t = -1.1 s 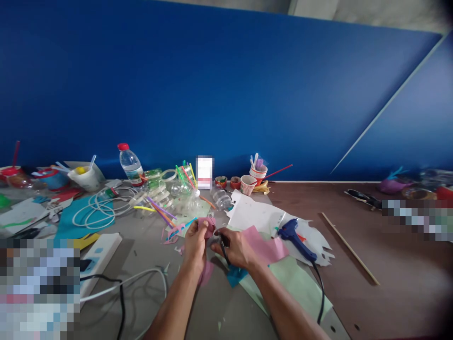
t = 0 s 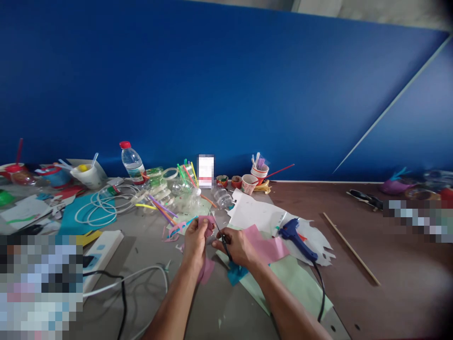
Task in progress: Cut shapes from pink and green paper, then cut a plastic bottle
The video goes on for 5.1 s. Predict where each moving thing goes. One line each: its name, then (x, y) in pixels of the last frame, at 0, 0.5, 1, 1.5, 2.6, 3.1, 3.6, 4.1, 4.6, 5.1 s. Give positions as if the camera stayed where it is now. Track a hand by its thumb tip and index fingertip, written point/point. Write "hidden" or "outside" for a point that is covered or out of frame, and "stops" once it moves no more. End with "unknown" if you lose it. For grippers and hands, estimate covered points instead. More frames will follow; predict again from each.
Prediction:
black-handled scissors: (223, 239) (222, 239) (221, 240) (228, 235) (237, 225) (223, 236) (223, 237) (224, 235) (238, 230) (242, 224)
small pink paper cutout: (209, 225) (204, 223) (201, 222) (201, 222) (203, 214) (205, 216) (209, 216) (208, 217) (205, 216) (228, 233)
left hand: (209, 219)/(208, 223) (206, 217)/(202, 217) (202, 217)/(201, 218) (201, 215)/(200, 220) (207, 218)/(201, 223) (210, 220)/(206, 223) (216, 222)/(212, 224) (212, 221)/(209, 221) (204, 218)/(200, 224) (217, 240)/(212, 223)
right hand: (214, 242)/(217, 242) (213, 245)/(217, 244) (213, 245)/(218, 247) (218, 235)/(222, 237) (232, 226)/(238, 215) (213, 239)/(215, 233) (213, 238)/(216, 236) (216, 235)/(218, 229) (234, 228)/(244, 210) (238, 221)/(245, 212)

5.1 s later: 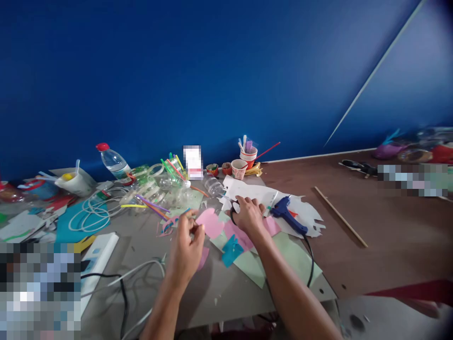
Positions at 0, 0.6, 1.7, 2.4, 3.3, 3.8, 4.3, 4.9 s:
black-handled scissors: (233, 211) (243, 197) (244, 210) (273, 199) (227, 209) (225, 208) (235, 202) (245, 197)
small pink paper cutout: (210, 223) hidden (201, 257) stops
light green paper sheet: (296, 260) (296, 260) (296, 260) (287, 247) (195, 202) (198, 199) (213, 207) (213, 204)
left hand: (205, 230)/(198, 215) (213, 239)/(215, 230) unknown
right hand: (228, 208)/(236, 198) (238, 193)/(244, 186) (229, 210)/(238, 189) (261, 204)/(254, 182) (219, 211)/(219, 201) (214, 213)/(213, 205) (226, 206)/(227, 199) (235, 198)/(236, 194)

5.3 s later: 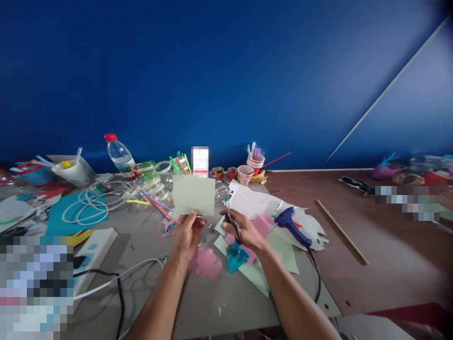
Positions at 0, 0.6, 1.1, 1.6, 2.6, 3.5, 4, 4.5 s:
black-handled scissors: (231, 220) (222, 228) (218, 234) (240, 214) (241, 209) (224, 229) (221, 232) (218, 230)
light green paper sheet: (194, 195) (201, 198) (195, 205) (203, 206) (218, 209) (194, 201) (200, 203) (200, 204)
right hand: (221, 225)/(220, 216) (211, 237)/(213, 227) (208, 241)/(210, 229) (226, 218)/(229, 201) (231, 215)/(233, 206) (213, 237)/(214, 225) (210, 243)/(212, 231) (209, 242)/(210, 232)

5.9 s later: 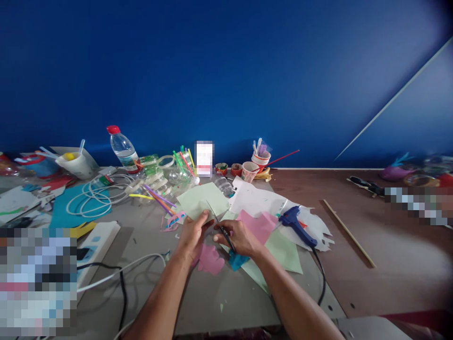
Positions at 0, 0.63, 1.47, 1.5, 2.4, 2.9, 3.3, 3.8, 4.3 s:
black-handled scissors: (219, 226) (219, 226) (219, 226) (219, 225) (237, 218) (253, 203) (254, 204) (245, 208) (224, 229)
light green paper sheet: (203, 201) (202, 201) (202, 200) (202, 200) (209, 210) (225, 197) (228, 203) (215, 203) (189, 201)
left hand: (211, 210)/(208, 210) (210, 210)/(206, 208) (210, 209)/(205, 210) (210, 209)/(205, 210) (214, 218)/(214, 220) (211, 211)/(213, 205) (221, 214)/(222, 211) (220, 215)/(216, 210) (195, 206)/(191, 206)
right hand: (211, 237)/(214, 232) (211, 237)/(216, 236) (212, 236)/(219, 239) (212, 237)/(218, 239) (224, 224)/(227, 201) (242, 207)/(245, 204) (243, 207)/(246, 204) (235, 211)/(238, 205) (215, 240)/(217, 223)

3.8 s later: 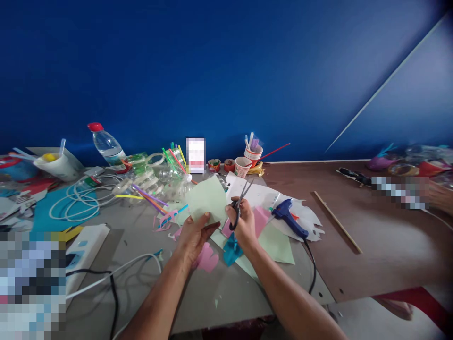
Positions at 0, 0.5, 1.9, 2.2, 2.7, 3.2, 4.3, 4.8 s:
black-handled scissors: (238, 204) (217, 227) (214, 225) (213, 225) (213, 226) (215, 226) (215, 225) (243, 207)
light green paper sheet: (207, 200) (180, 199) (195, 196) (195, 197) (195, 203) (196, 202) (195, 198) (191, 211)
left hand: (212, 212)/(208, 208) (187, 205)/(183, 204) (202, 208)/(199, 211) (201, 208)/(198, 211) (200, 208)/(197, 210) (200, 209)/(198, 210) stops
right hand: (227, 208)/(231, 202) (208, 237)/(210, 220) (204, 235)/(211, 234) (204, 235)/(212, 236) (205, 235)/(213, 237) (206, 235)/(212, 236) (207, 235)/(215, 239) (235, 217)/(228, 206)

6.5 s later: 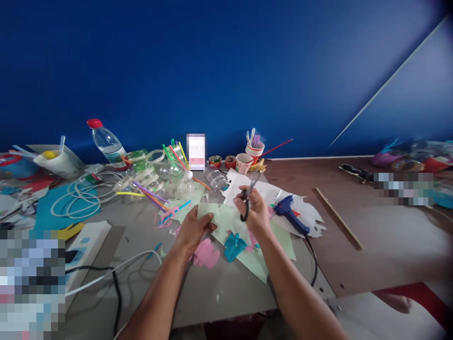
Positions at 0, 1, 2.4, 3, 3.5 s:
black-handled scissors: (247, 198) (233, 203) (213, 220) stops
light green paper sheet: (210, 214) (212, 204) (196, 201) (200, 201) (200, 201)
left hand: (216, 213)/(210, 210) (220, 213)/(219, 211) (208, 206)/(204, 210) (210, 209)/(209, 211) (210, 209)/(208, 212)
right hand: (235, 199)/(238, 189) (223, 210)/(225, 201) (203, 226)/(208, 219) (205, 222)/(211, 221) (204, 222)/(211, 222)

